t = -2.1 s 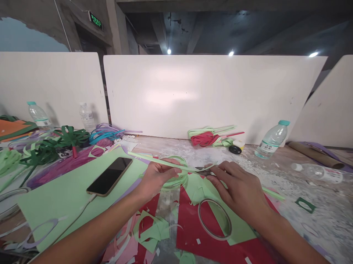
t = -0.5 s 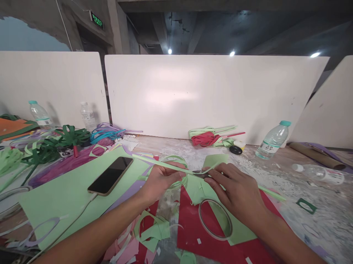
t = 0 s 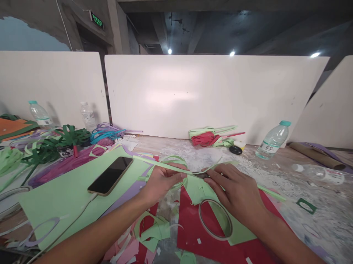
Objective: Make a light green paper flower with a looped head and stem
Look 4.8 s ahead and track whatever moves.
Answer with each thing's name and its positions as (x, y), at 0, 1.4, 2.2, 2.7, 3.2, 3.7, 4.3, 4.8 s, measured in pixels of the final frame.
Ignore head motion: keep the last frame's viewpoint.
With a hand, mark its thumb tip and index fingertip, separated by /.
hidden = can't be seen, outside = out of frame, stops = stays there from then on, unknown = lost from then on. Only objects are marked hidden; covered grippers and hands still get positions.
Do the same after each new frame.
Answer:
light green rolled paper stem: (171, 167) (176, 169) (169, 160) (168, 166) (167, 168) (178, 173) (176, 167) (173, 168)
small metal scissors: (202, 175) (203, 173) (221, 159) (200, 174) (209, 171) (209, 182) (208, 148) (192, 170)
left hand: (189, 175)/(189, 173) (189, 174)/(191, 173) (180, 162)/(176, 169) (184, 167)/(183, 166) (184, 169)/(182, 167) (190, 178)/(191, 176) (188, 172)/(188, 174) (188, 173)/(189, 169)
right hand: (208, 180)/(205, 174) (211, 180)/(205, 171) (225, 169)/(220, 159) (206, 180)/(200, 171) (202, 181)/(205, 170) (213, 186)/(201, 183) (203, 157)/(204, 150) (196, 176)/(193, 166)

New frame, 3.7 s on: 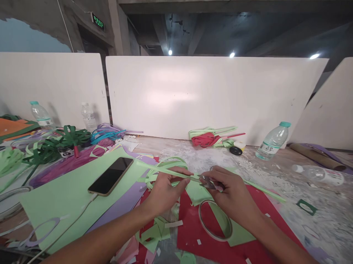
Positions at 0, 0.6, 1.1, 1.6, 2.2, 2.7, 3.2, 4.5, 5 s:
light green rolled paper stem: (178, 174) (176, 167) (173, 168) (173, 166) (173, 168) (173, 168) (173, 168) (174, 171) (175, 172)
small metal scissors: (208, 183) (208, 149) (192, 170) (193, 169) (193, 170) (192, 171) (192, 171) (191, 173) (190, 173)
left hand: (190, 179)/(191, 176) (188, 172)/(188, 175) (188, 173)/(190, 169) (181, 166)/(187, 164) (185, 170)/(189, 165) (185, 171)/(189, 166) (186, 172)/(190, 170) (190, 176)/(194, 175) (191, 178)/(194, 179)
right hand: (213, 187)/(201, 183) (203, 157)/(204, 151) (196, 176)/(193, 166) (198, 175)/(195, 164) (198, 175)/(195, 165) (198, 175)/(195, 166) (197, 175)/(195, 166) (196, 177)/(193, 168) (195, 178)/(192, 169)

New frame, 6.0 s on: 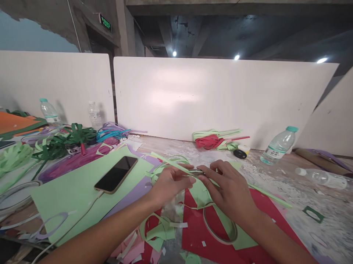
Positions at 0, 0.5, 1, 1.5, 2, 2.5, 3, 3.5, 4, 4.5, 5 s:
light green rolled paper stem: (185, 170) (188, 167) (188, 166) (189, 168) (189, 168) (190, 168) (191, 169) (192, 170) stops
left hand: (196, 178)/(196, 173) (181, 159)/(178, 161) (182, 163)/(179, 161) (182, 163)/(181, 163) (183, 164)/(179, 164) (178, 158)/(182, 163) (180, 162)/(182, 164) (183, 164)/(189, 167) (184, 165)/(194, 167) (185, 166)/(195, 167) (186, 167)/(196, 168)

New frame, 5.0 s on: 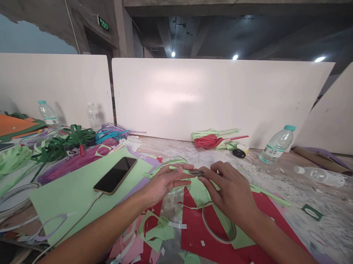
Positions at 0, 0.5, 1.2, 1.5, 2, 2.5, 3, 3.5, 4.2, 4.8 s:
light green rolled paper stem: (190, 172) (191, 173) (197, 173) (198, 175) (197, 180) (198, 172) (189, 173) (188, 175) (188, 176) (189, 173)
small metal scissors: (198, 173) (198, 173) (208, 168) (210, 186) (207, 193) (224, 174) (211, 186) (207, 189) (202, 193) (203, 177)
left hand: (184, 167)/(194, 168) (185, 168)/(195, 167) (184, 167)/(192, 165) (186, 169)/(194, 167) (192, 178)/(201, 174) (176, 156)/(184, 162) (190, 173)/(187, 171) (189, 174)/(186, 173) (185, 166)/(186, 173) (191, 174)/(190, 171)
right hand: (204, 178)/(200, 171) (203, 178)/(200, 171) (206, 174)/(205, 165) (206, 184)/(200, 175) (213, 191)/(201, 185) (211, 175)/(212, 173) (208, 184)/(200, 180) (215, 189)/(198, 183) (213, 189)/(197, 182) (201, 181)/(202, 175)

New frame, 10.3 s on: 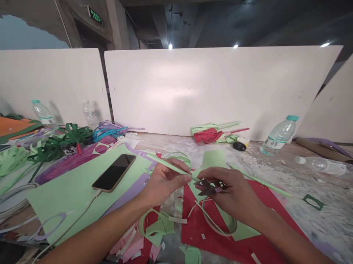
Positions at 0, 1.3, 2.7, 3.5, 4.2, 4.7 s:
small metal scissors: (208, 188) (209, 196) (200, 170) (198, 171) stops
right hand: (214, 189)/(198, 182) (220, 181)/(204, 180) (203, 176)/(199, 167) stops

